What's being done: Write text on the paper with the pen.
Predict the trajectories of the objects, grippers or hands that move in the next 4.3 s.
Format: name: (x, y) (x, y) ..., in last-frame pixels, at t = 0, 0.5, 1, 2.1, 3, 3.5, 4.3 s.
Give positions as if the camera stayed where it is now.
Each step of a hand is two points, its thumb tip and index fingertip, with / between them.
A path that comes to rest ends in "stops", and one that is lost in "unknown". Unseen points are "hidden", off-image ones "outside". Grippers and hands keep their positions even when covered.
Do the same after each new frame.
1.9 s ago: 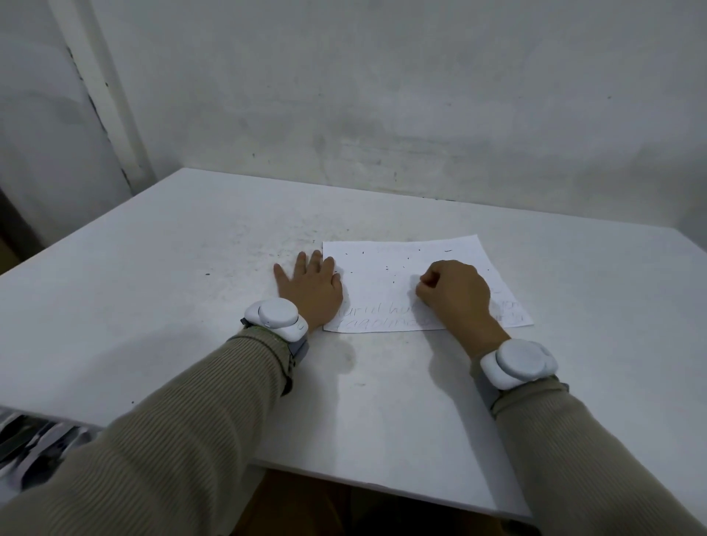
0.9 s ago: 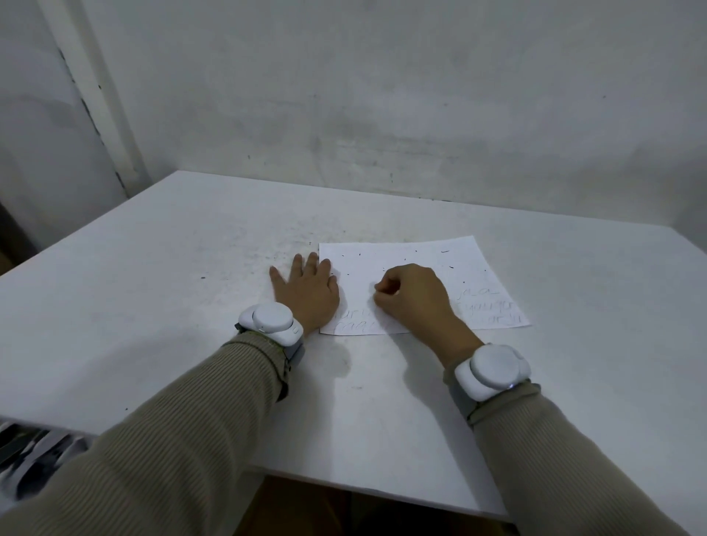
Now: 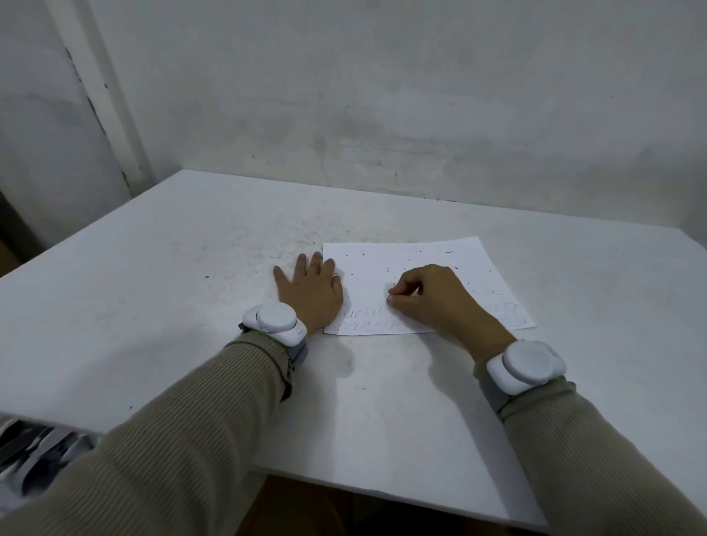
small white eraser: (389, 296) (405, 282) (409, 284) (394, 284) (392, 299) (401, 294) (406, 292)
right hand: (396, 297)/(397, 301) (414, 284)/(412, 287) (417, 283)/(416, 285) (403, 286)/(399, 287) (403, 300)/(400, 305) (410, 295)/(409, 298) (414, 293)/(413, 296)

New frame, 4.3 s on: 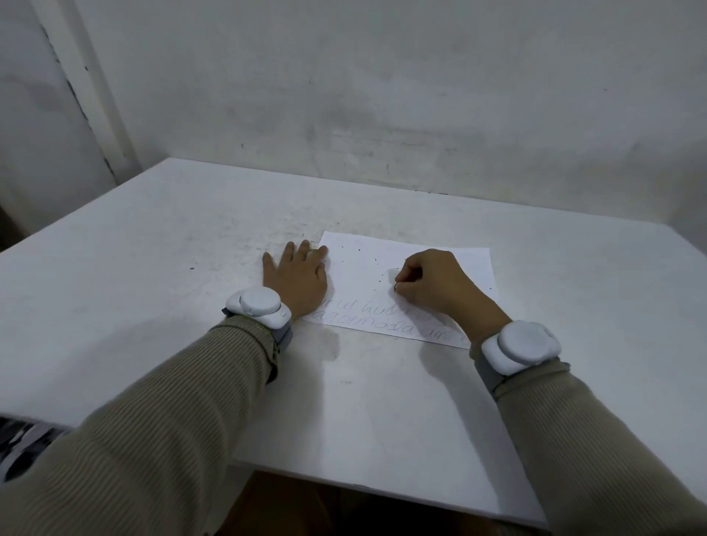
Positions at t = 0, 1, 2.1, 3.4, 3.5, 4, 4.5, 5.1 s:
small white eraser: (395, 285) (396, 297) (387, 279) (404, 291) (403, 299) (402, 293) (412, 288) (413, 303)
right hand: (404, 286)/(403, 289) (399, 299)/(404, 298) (398, 276)/(400, 282) (407, 289)/(410, 290) (404, 301)/(408, 298) (403, 293)/(406, 290) (412, 291)/(418, 289) (414, 306)/(420, 303)

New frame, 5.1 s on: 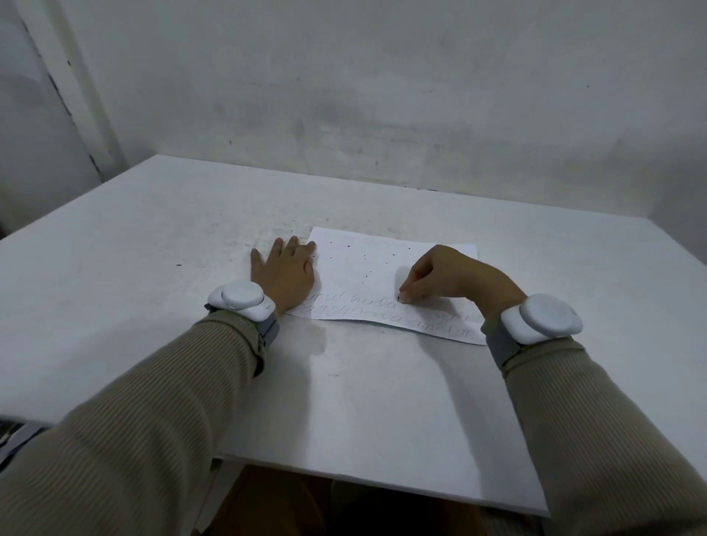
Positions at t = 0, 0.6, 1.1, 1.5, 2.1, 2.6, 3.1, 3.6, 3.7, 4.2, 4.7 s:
small white eraser: (400, 296) (405, 286) (403, 284) (399, 287) (419, 280) (412, 279) (410, 283) (412, 270) (406, 276) stops
left hand: (305, 258)/(310, 243) (305, 258)/(309, 241) (305, 258)/(310, 242) (304, 258)/(309, 243) (307, 257)/(299, 248) (320, 251)/(304, 238) (363, 252)/(345, 243) (386, 280)/(346, 243) (392, 281)/(350, 239) (400, 300)/(384, 256) (402, 300)/(384, 258)
right hand: (402, 299)/(407, 297) (406, 287)/(413, 288) (406, 287)/(411, 287) (401, 288)/(409, 289) (425, 279)/(426, 281) (417, 281)/(419, 282) (416, 285)/(416, 286) (418, 274)/(417, 274) stops

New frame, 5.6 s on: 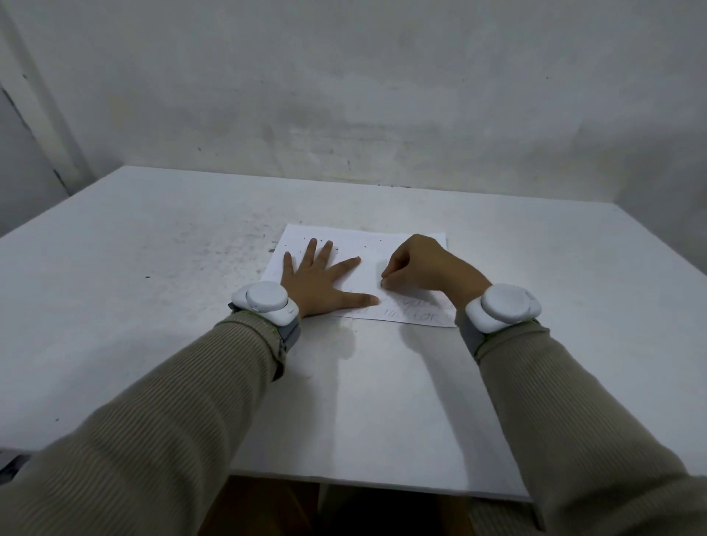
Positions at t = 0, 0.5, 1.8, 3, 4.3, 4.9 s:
small white eraser: (382, 283) (384, 284) (395, 280) (399, 292) (406, 288) (413, 276)
right hand: (389, 280)/(391, 282) (390, 284)/(394, 285) (400, 281)/(403, 282) (401, 294)/(406, 294) (410, 290)/(416, 291) (422, 275)/(424, 279)

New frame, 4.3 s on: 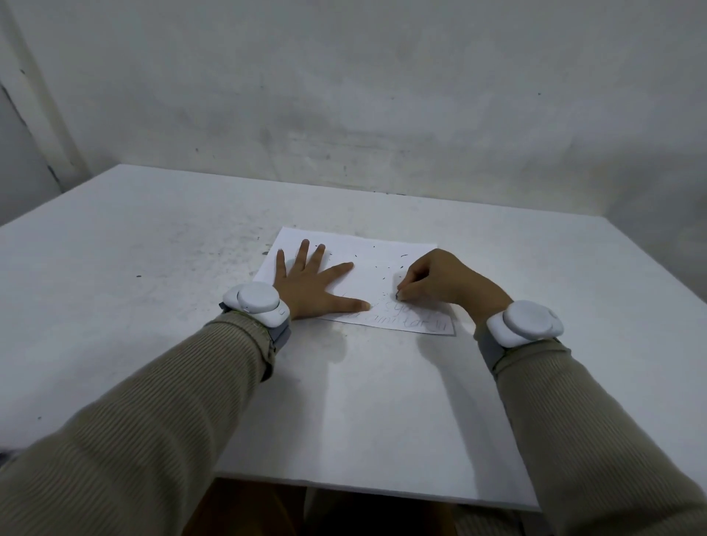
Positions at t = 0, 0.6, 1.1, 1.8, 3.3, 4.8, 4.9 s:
small white eraser: (398, 294) (405, 283) (406, 285) (407, 288) (411, 297) (425, 286) (425, 295)
left hand: (367, 304)/(350, 260) (366, 305)/(350, 261) (366, 306)/(350, 261) (366, 305)/(350, 261) (428, 317)/(410, 271) stops
right hand: (401, 297)/(408, 297) (413, 282)/(416, 286) (415, 284)/(418, 288) (412, 289)/(417, 291) (419, 299)/(417, 300) (431, 286)/(430, 287) (431, 296)/(431, 295)

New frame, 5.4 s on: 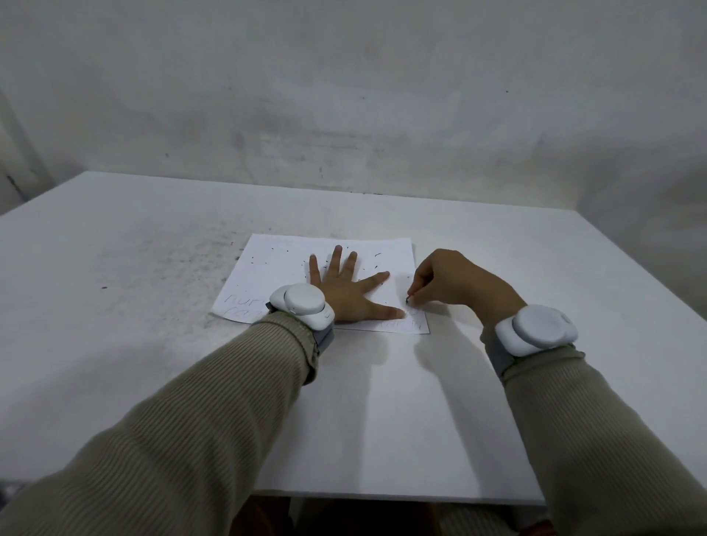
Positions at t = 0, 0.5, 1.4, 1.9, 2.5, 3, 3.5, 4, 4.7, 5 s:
small white eraser: (408, 300) (401, 294) (411, 292) (410, 296) (407, 314) (409, 311) (414, 302) (417, 305) (410, 298) (407, 306)
left hand: (403, 314)/(384, 270) (404, 314)/(386, 270) (403, 313)/(384, 270) (407, 310)/(391, 277) (410, 329)/(391, 283) stops
right hand: (412, 302)/(414, 300) (407, 295)/(405, 294) (417, 290)/(415, 292) (414, 296)/(415, 295) (413, 316)/(411, 314) (417, 313)/(417, 314) (422, 301)/(424, 305) (423, 307)/(426, 309) (416, 299)/(416, 300) (413, 305)/(414, 306)

